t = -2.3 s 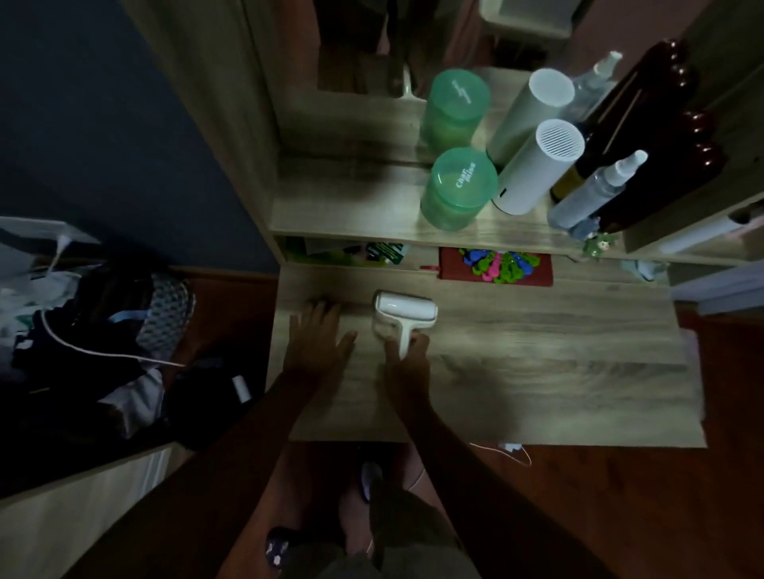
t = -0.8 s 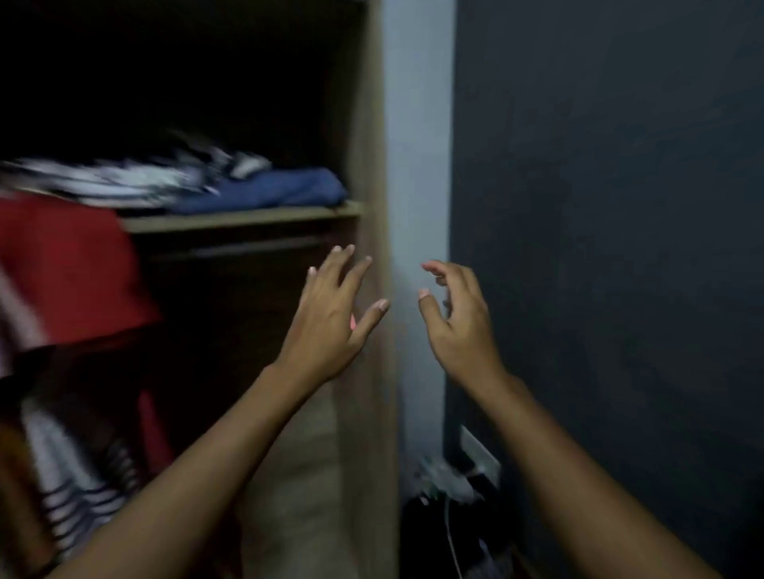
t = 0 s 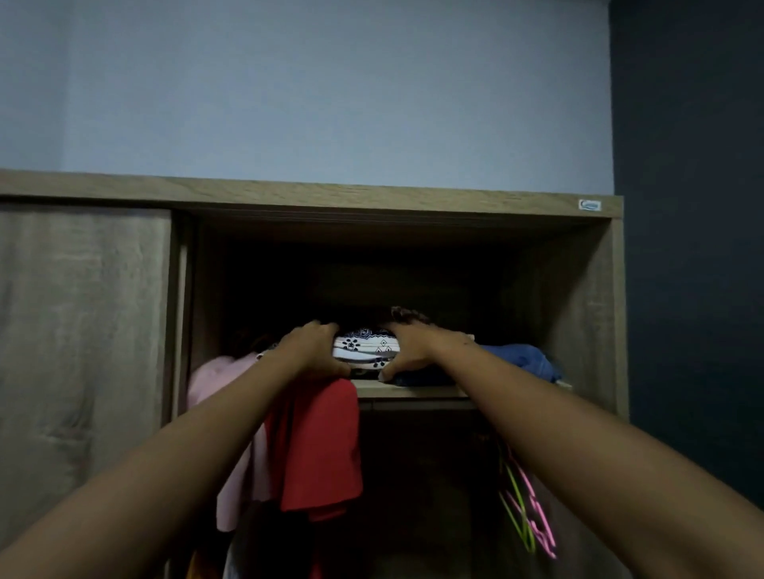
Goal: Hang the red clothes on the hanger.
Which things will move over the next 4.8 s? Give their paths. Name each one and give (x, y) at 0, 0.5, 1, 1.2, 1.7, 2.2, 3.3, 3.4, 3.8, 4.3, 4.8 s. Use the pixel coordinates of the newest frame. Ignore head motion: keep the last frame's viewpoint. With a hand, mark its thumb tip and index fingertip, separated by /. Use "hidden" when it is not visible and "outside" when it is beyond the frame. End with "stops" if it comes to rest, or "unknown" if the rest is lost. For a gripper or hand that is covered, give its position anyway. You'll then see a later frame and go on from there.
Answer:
folded black-and-white patterned garment: (365, 349) (391, 311) (486, 326) (486, 329) (445, 336) (481, 337) stops
red polo shirt: (320, 442) (320, 442) (320, 442) (320, 442) (320, 442) (321, 434) (326, 491) (328, 490) (321, 518) (337, 562) outside
left hand: (356, 374)/(337, 338) (373, 331)/(356, 311) (459, 338)/(455, 323) (461, 346)/(460, 329) (380, 327)/(358, 318) (341, 353)/(329, 347) (349, 374)/(333, 365) (349, 384)/(340, 370) (333, 438)/(332, 400) (337, 400)/(308, 369) (355, 470)/(357, 490)
right hand: (381, 381)/(382, 328) (413, 308)/(407, 273) (496, 337)/(507, 322) (496, 325)/(490, 306) (456, 324)/(458, 309) (357, 330)/(365, 332) (336, 422)/(351, 428) (366, 363)/(376, 381) (365, 363)/(381, 361) (368, 355)/(364, 351) (467, 463)/(453, 464)

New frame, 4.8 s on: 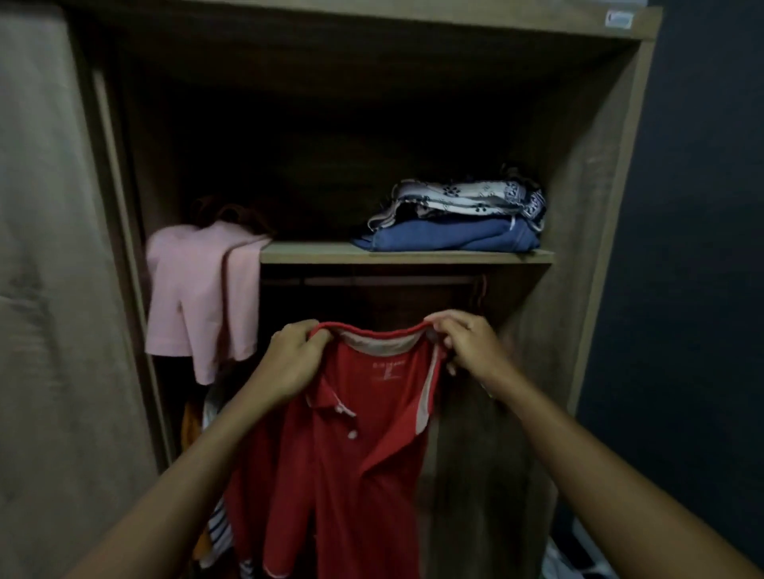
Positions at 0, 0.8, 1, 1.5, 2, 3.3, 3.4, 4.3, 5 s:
red polo shirt: (358, 466) (378, 460) (381, 458) (352, 507) (298, 555) (346, 564) (342, 567) (357, 563) (374, 522)
green plastic hanger: hidden (464, 360) (459, 354) (441, 398) (459, 413) (414, 378) (413, 379) (382, 394) (364, 367)
left hand: (329, 329)/(332, 347) (371, 332)/(366, 352) (367, 328)/(362, 348) (348, 340)/(343, 361) (329, 338)/(318, 364) (291, 321)/(285, 318) (286, 320)/(283, 316) (330, 337)/(317, 338) (319, 338)/(312, 336)
right hand: (440, 324)/(427, 325) (456, 352)/(465, 346) (451, 339)/(452, 335) (446, 433)/(448, 425) (458, 416)/(442, 431) (400, 362)/(416, 357) (417, 336)/(425, 341) (368, 287)/(370, 298) (432, 364)/(440, 379)

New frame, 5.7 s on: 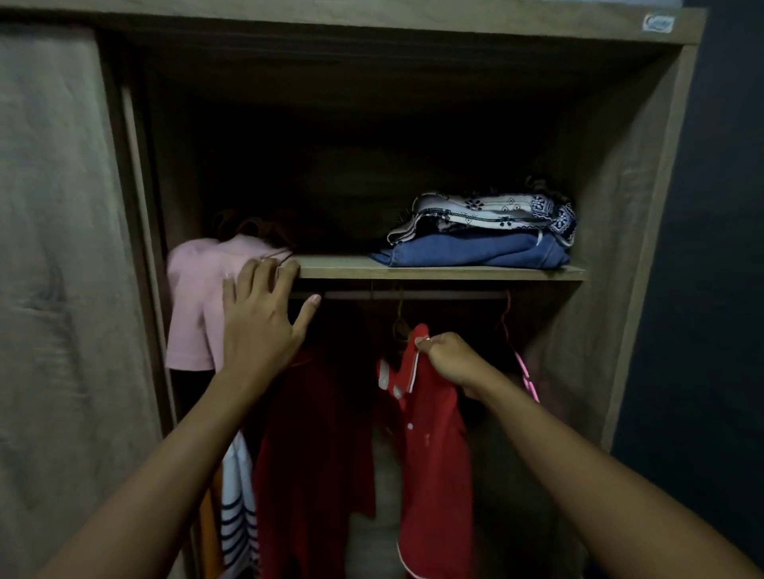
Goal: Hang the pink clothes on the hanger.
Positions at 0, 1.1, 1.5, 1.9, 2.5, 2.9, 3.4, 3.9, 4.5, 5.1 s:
red polo shirt: (432, 460) (362, 448) stops
green plastic hanger: (401, 325) hidden hidden hidden hidden hidden hidden hidden hidden (396, 307)
pink polo shirt: (212, 293) (253, 338) (286, 363) (287, 365) (258, 365) (244, 390) (229, 430) (266, 484) (356, 479) (402, 448)
pink plastic hanger: (523, 370) (523, 370) (523, 370) (523, 370) (523, 370) (523, 370) (523, 370) (523, 370) (523, 370) (513, 338)
left hand: (311, 296)/(290, 266) (245, 296)/(260, 288) (275, 382)/(306, 372) (217, 198)/(204, 222) (289, 266)/(285, 241) (242, 276)/(248, 251) (217, 304)/(228, 281) (239, 284)/(237, 284) (304, 325)/(311, 322) (410, 325)/(415, 330)
right hand: (416, 340)/(417, 367) (292, 267)/(313, 292) (244, 249)/(287, 214) (276, 272)/(290, 272) (319, 260)/(322, 268) (339, 223)/(340, 222) (298, 272)/(279, 252) (283, 265)/(309, 291) (425, 305)/(442, 331) (485, 373)/(519, 354)

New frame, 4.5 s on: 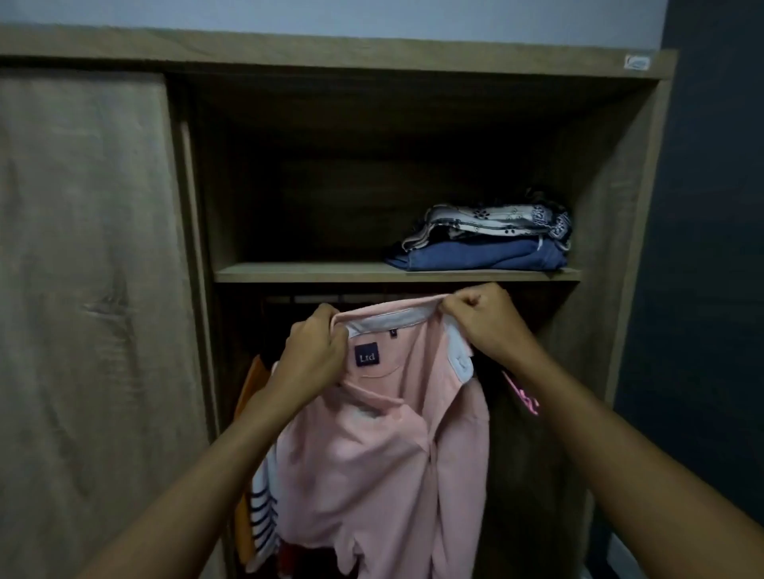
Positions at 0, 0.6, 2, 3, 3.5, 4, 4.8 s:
pink polo shirt: (388, 454) (421, 433) (421, 477) (439, 476) (427, 486) (419, 460) (372, 432)
pink plastic hanger: (522, 394) (514, 338) (516, 466) (510, 274) (484, 345) (477, 316) (502, 255)
left hand: (335, 323)/(340, 321) (425, 323)/(430, 328) (430, 348)/(436, 353) (438, 290)/(442, 276) (345, 353)/(357, 329) (330, 306)/(352, 307) (404, 217)/(415, 240)
right hand: (442, 303)/(459, 325) (492, 367)/(522, 350) (510, 444)/(503, 448) (530, 277)/(512, 290) (486, 340)/(492, 355) (490, 310)/(485, 336) (524, 254)/(482, 252)

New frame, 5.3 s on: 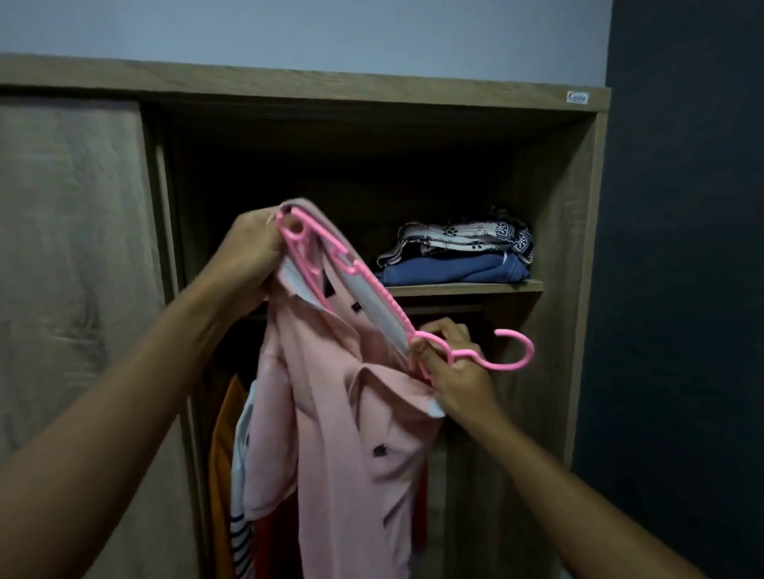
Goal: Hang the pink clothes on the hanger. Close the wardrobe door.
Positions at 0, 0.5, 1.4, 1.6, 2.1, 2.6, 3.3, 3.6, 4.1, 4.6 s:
red polo shirt: (419, 507) hidden hidden hidden hidden hidden (357, 484) (369, 474) (410, 473) (414, 469)
green plastic hanger: (382, 332) (382, 332) (382, 332) (382, 332) (382, 332) (382, 332) (382, 332) (385, 341) (394, 341) (402, 342)
pink polo shirt: (346, 430) (382, 471) (388, 534) (413, 545) (431, 547) (423, 540) (522, 543) (479, 490) (459, 447) (484, 460)
pink plastic hanger: (406, 328) (415, 362) (411, 390) (414, 384) (422, 380) (412, 375) (446, 414) (446, 367) (457, 320) (459, 332)
left hand: (303, 222)/(324, 229) (321, 298)/(332, 315) (358, 368)/(339, 391) (344, 386)/(323, 407) (398, 364)/(362, 388) (399, 358)/(356, 397) (380, 394)/(348, 381) (382, 387)/(361, 382) (399, 386)/(385, 383) (409, 385)/(393, 383)
right hand: (410, 338)/(415, 347) (399, 362)/(401, 361) (409, 299)/(420, 324) (406, 285)/(423, 314) (411, 285)/(416, 308) (457, 384)/(486, 401) (469, 408)/(493, 416) (465, 389)/(464, 393) (460, 349)/(459, 361) (458, 365)/(458, 361)

